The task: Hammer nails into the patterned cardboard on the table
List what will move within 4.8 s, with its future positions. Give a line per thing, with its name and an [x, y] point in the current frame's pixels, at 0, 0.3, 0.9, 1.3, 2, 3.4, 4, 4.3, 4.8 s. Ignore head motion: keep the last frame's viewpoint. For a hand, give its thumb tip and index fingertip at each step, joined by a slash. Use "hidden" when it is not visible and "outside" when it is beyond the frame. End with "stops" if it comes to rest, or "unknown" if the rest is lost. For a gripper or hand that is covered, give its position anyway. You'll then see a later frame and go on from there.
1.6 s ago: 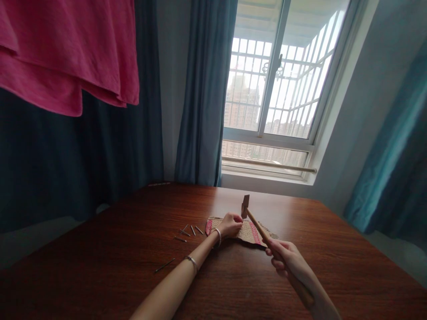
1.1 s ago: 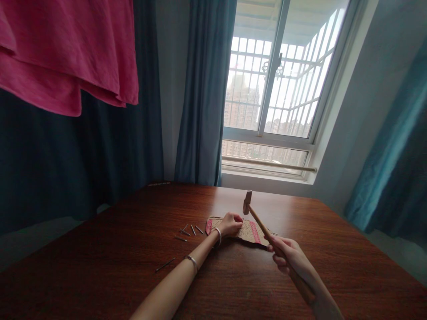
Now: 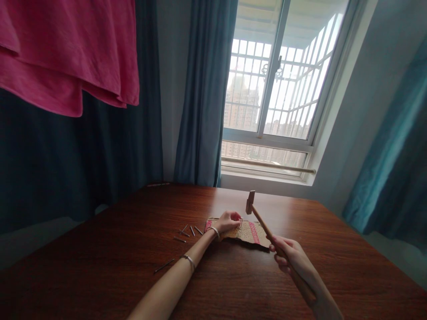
wooden-handled hammer: [269, 234] [267, 234] [263, 234] [260, 236] [261, 235] [268, 235] [287, 242] [293, 247] [301, 254]
left hand: [240, 223]/[241, 221] [240, 223]/[241, 222] [240, 223]/[241, 222] [240, 223]/[241, 224] [239, 224]/[241, 223] [238, 225]/[240, 224] [238, 224]/[242, 222] [234, 220]/[240, 219] [228, 215]/[235, 210]
right hand: [273, 236]/[269, 243] [271, 235]/[269, 245] [267, 236]/[266, 247] [265, 237]/[264, 247] [266, 237]/[265, 249] [273, 238]/[271, 248] [289, 247]/[289, 257] [292, 252]/[292, 258] [300, 256]/[299, 262]

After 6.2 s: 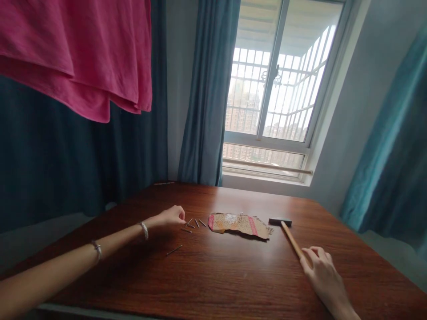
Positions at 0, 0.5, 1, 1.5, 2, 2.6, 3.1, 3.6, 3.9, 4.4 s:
metal nail: [174, 250] [180, 244] [216, 232] [224, 244] [230, 233] [245, 213] [243, 215] stops
left hand: [184, 224]/[181, 224] [174, 245]/[176, 246] [209, 235]/[209, 237] [219, 246]/[219, 249] [225, 240]/[227, 242] [234, 203]/[234, 198] [235, 207]/[238, 202] [238, 212]/[243, 208] [243, 215]/[245, 212] [245, 216]/[244, 216]
right hand: [304, 259]/[303, 253] [304, 270]/[300, 266] [252, 246]/[249, 249] [227, 247]/[225, 248] [231, 239]/[229, 239] [245, 212]/[245, 212] [244, 213]/[243, 216] [245, 215]/[242, 216] [244, 217]/[242, 218] [245, 218]/[242, 220]

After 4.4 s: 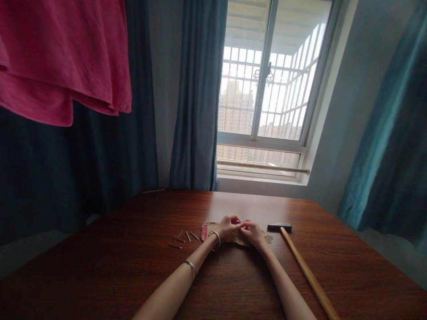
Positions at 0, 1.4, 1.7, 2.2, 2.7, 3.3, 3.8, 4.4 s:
wooden-handled hammer: [300, 260] [273, 242] [263, 242] [262, 243] [262, 243] [261, 243] [261, 244] [293, 252]
right hand: [242, 228]/[239, 230] [283, 259]/[279, 246] [271, 258]/[268, 245] [269, 257]/[268, 244] [271, 260]/[268, 246] [271, 260]/[268, 246] [272, 260]/[268, 246] [298, 266]/[300, 259]

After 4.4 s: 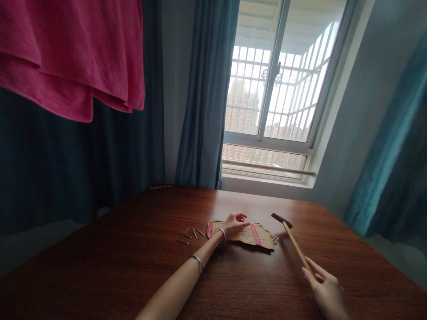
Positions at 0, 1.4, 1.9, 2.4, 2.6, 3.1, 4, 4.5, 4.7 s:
metal nail: [181, 242] [181, 242] [181, 242] [182, 242] [178, 242] [202, 234] [233, 243] [249, 223] [249, 220]
left hand: [249, 224]/[247, 219] [242, 210]/[246, 209] [202, 225]/[195, 233] [183, 240]/[177, 243] [175, 243]/[174, 242] [201, 234]/[199, 237] [235, 244]/[233, 248] [234, 219]/[235, 219] [235, 212]/[236, 211]
right hand: [305, 268]/[307, 261] [308, 278]/[310, 272] [315, 278]/[314, 273] [319, 281]/[316, 278] [319, 281]/[316, 278] [289, 263]/[285, 258] [235, 249]/[232, 248] [250, 224]/[248, 224] [251, 220]/[249, 220]

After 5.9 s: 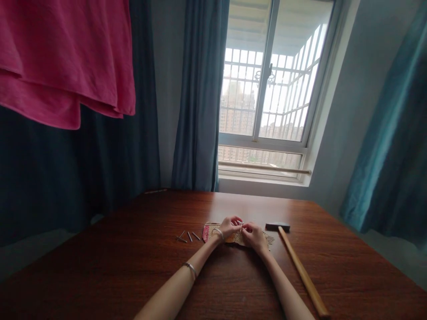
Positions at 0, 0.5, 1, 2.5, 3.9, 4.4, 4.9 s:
wooden-handled hammer: [296, 259] [296, 259] [287, 243] [260, 242] stops
right hand: [244, 228]/[241, 229] [243, 229]/[240, 229] [287, 237]/[291, 233] [263, 244]/[260, 234] stops

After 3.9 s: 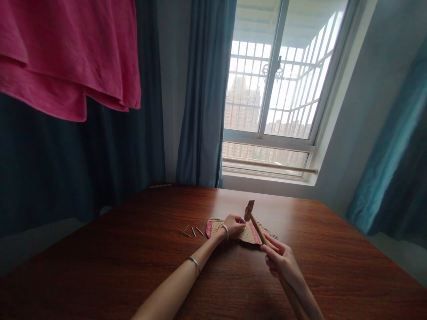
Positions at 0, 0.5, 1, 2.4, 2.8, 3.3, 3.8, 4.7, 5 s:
wooden-handled hammer: [264, 242] [265, 240] [265, 240] [263, 241] [265, 241] [277, 240] [291, 242] [291, 243] [293, 246]
left hand: [245, 226]/[245, 225] [245, 226]/[245, 225] [245, 225]/[245, 224] [245, 226]/[245, 226] [244, 226]/[244, 226] [246, 225]/[246, 219] [234, 203]/[241, 210] [235, 208]/[240, 214] [235, 209]/[240, 215]
right hand: [264, 244]/[263, 233] [265, 244]/[263, 231] [265, 243]/[264, 231] [264, 244]/[262, 233] [265, 243]/[264, 232] [274, 241]/[278, 231] [293, 247]/[288, 238] [293, 248]/[290, 242] [290, 246]/[288, 241]

